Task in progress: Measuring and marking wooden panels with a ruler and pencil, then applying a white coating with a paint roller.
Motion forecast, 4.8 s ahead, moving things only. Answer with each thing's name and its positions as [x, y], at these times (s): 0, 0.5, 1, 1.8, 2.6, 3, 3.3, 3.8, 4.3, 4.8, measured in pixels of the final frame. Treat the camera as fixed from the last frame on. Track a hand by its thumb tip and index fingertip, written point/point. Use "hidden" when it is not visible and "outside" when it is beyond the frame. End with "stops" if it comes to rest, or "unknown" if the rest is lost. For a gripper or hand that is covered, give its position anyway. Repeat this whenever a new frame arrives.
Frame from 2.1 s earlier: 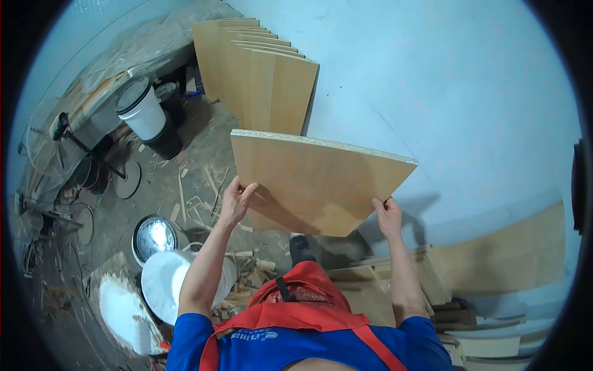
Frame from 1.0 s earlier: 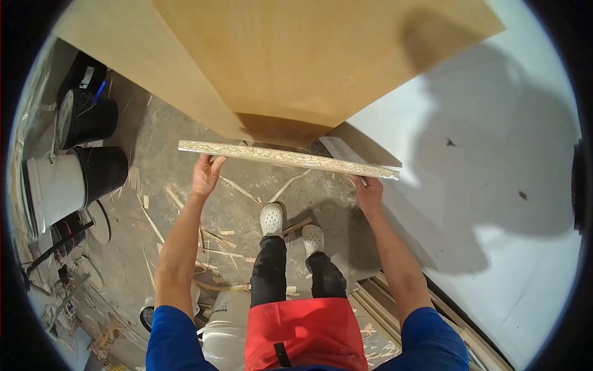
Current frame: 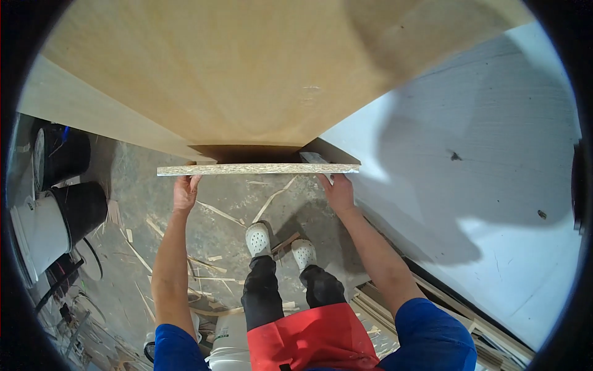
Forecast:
pale wooden panel: hidden hidden hidden hidden [389, 333] [389, 333] [392, 329] [381, 327] [401, 361] outside
left hand: [200, 174]/[194, 162] [208, 174]/[199, 164] [262, 311]/[265, 310] [339, 367]/[343, 358] [391, 346]/[389, 340] [396, 336]/[399, 328] [391, 337]/[399, 328] [379, 338]/[381, 329] [411, 364]/[412, 360] outside
right hand: [322, 177]/[329, 173] [333, 218]/[336, 214] [370, 276]/[371, 273] [298, 326]/[296, 311] outside outside outside outside outside outside

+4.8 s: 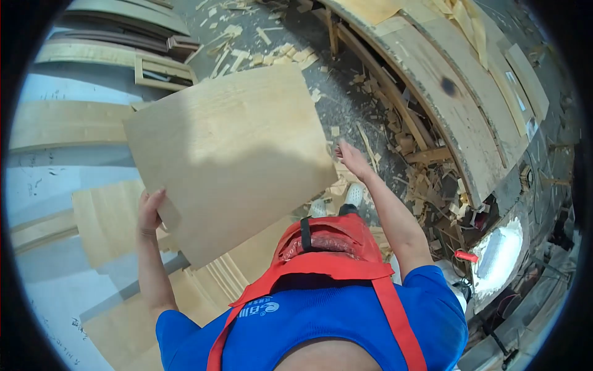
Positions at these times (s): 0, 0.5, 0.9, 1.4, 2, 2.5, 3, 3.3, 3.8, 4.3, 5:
pale wooden panel: [232, 160] [332, 91] [392, 82] [427, 95] [436, 84] [437, 68] [487, 60] [536, 127] [522, 182] [475, 126] [472, 120]
yellow tape label: hidden hidden hidden hidden hidden hidden hidden [535, 113] [535, 113] [535, 113] [515, 72]
left hand: [164, 188]/[171, 181] [230, 71]/[256, 73] [315, 19]/[338, 35] [367, 16]/[384, 36] [405, 18]/[404, 29] [421, 3]/[417, 13] outside/[492, 18] [524, 85]/[522, 97] [475, 131]/[465, 141] [443, 69]/[432, 75] [440, 69]/[427, 72]
right hand: [343, 142]/[337, 146] [434, 123]/[421, 127] [468, 156]/[454, 153] [475, 174]/[463, 173] [471, 167]/[464, 160] [468, 140]/[465, 151] [517, 136]/[506, 130] unknown

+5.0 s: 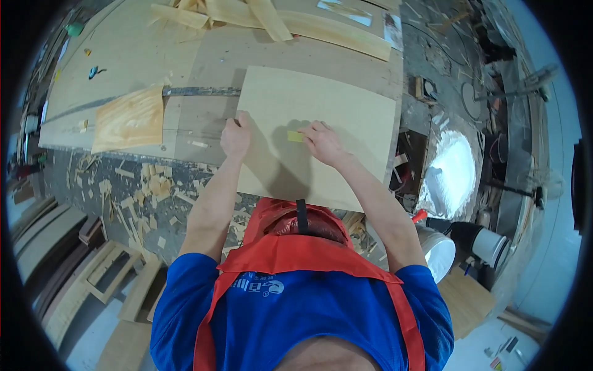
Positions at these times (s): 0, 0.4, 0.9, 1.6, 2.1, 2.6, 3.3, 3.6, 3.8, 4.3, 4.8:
pale wooden panel: [315, 137] [306, 133] [306, 132] [298, 129] [296, 132] [308, 130] [305, 137] [305, 137] [304, 140] [307, 146] [345, 57]
yellow tape label: [296, 136] [274, 136] [273, 137] [268, 136] [297, 149] [297, 145] [301, 151] [316, 157] [329, 165] [380, 273] [386, 96]
left hand: [244, 113]/[238, 125] [244, 115]/[240, 126] [245, 115]/[240, 126] [240, 112]/[236, 124] [248, 112]/[246, 123] [247, 114]/[245, 124] [270, 139]/[261, 122] [290, 193]/[297, 172] [289, 190]/[298, 170] [288, 173]/[298, 158] [325, 39]/[321, 24]
right hand: [310, 137]/[305, 132] [301, 135]/[292, 132] [302, 137]/[296, 135] [295, 128]/[296, 127] [301, 133]/[300, 129] [302, 131]/[301, 129] [329, 146]/[321, 144] [341, 154]/[335, 152] [348, 162]/[345, 158] [386, 211]/[388, 211] [384, 77]/[386, 73]

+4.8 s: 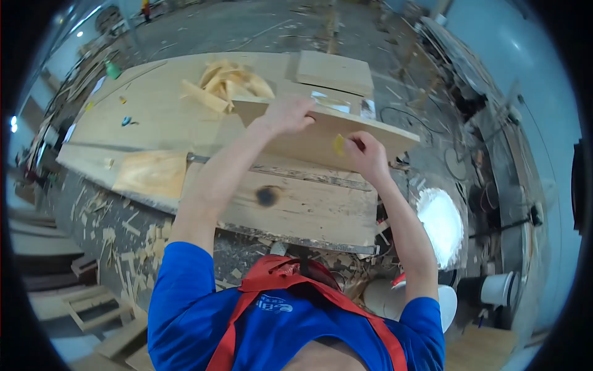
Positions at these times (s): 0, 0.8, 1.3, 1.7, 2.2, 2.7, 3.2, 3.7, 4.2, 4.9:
pale wooden panel: [324, 134] [326, 122] [327, 123] [328, 121] [328, 121] [327, 120] [326, 120] [325, 118] [325, 119] [317, 201]
yellow tape label: [340, 145] [336, 121] [333, 118] [333, 119] [330, 120] [332, 119] [332, 111] [332, 111] [332, 111] hidden
left hand: [309, 121]/[307, 111] [336, 112]/[334, 91] [335, 111]/[334, 89] [335, 111]/[334, 90] [339, 109]/[334, 89] [343, 108]/[335, 87] [345, 108]/[335, 87] [346, 91]/[334, 83] [346, 82]/[336, 84] [298, 222]/[314, 207]
right hand: [349, 142]/[351, 140] [346, 117]/[346, 114] [339, 131]/[343, 121] [324, 134]/[328, 129] [321, 144]/[324, 148] [321, 128]/[312, 131] [321, 126]/[311, 130] [328, 121]/[321, 126] [355, 100]/[343, 99] [348, 230]/[336, 222]

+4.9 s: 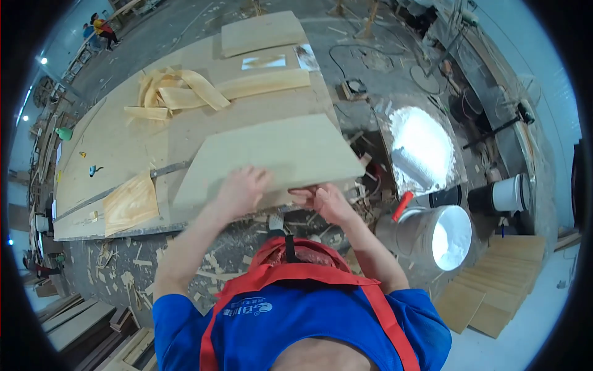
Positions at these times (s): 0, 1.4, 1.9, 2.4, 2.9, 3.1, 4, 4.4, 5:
pale wooden panel: [269, 165] [276, 180] [289, 177] [280, 175] [281, 174] [283, 170] [288, 179] stops
paint roller with red handle: [410, 172] [410, 172] [410, 172] [410, 172] [410, 172] [410, 172] [420, 166] [415, 163] [416, 154]
left hand: [257, 193]/[267, 172] [214, 175]/[214, 188] [224, 174]/[224, 185] [292, 208]/[292, 191] [211, 208]/[202, 211] [227, 220]/[227, 227] [216, 219]/[220, 228] [213, 222]/[215, 232] [218, 219]/[221, 229]
right hand: [312, 182]/[299, 178] [328, 218]/[323, 226] [341, 213]/[336, 224] [364, 234]/[355, 241] [385, 202]/[382, 207] [395, 203]/[392, 208] [416, 178]/[412, 190] [414, 185]/[408, 198] [417, 176]/[414, 188]

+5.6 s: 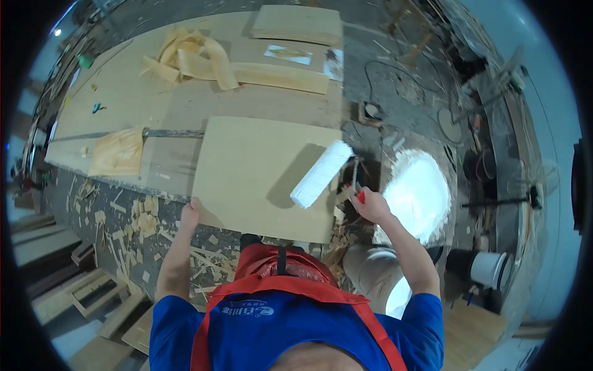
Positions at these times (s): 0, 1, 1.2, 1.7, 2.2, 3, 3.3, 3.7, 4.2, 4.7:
paint roller with red handle: [323, 175] [300, 143] [290, 158] [279, 138] [239, 163] [211, 138] [316, 144] [210, 127] [333, 150] [311, 217]
left hand: [195, 198]/[196, 206] [207, 198]/[214, 214] [202, 196]/[209, 212] [208, 199]/[215, 210] [218, 215]/[220, 216] [216, 212]/[215, 212] stops
right hand: [354, 197]/[362, 200] [314, 175]/[318, 183] [303, 197]/[305, 199] [289, 170]/[290, 176] [252, 196]/[258, 198] [248, 140]/[267, 141] [340, 145]/[354, 148] [249, 126]/[261, 128] [357, 171]/[371, 176] [315, 248]/[326, 252]

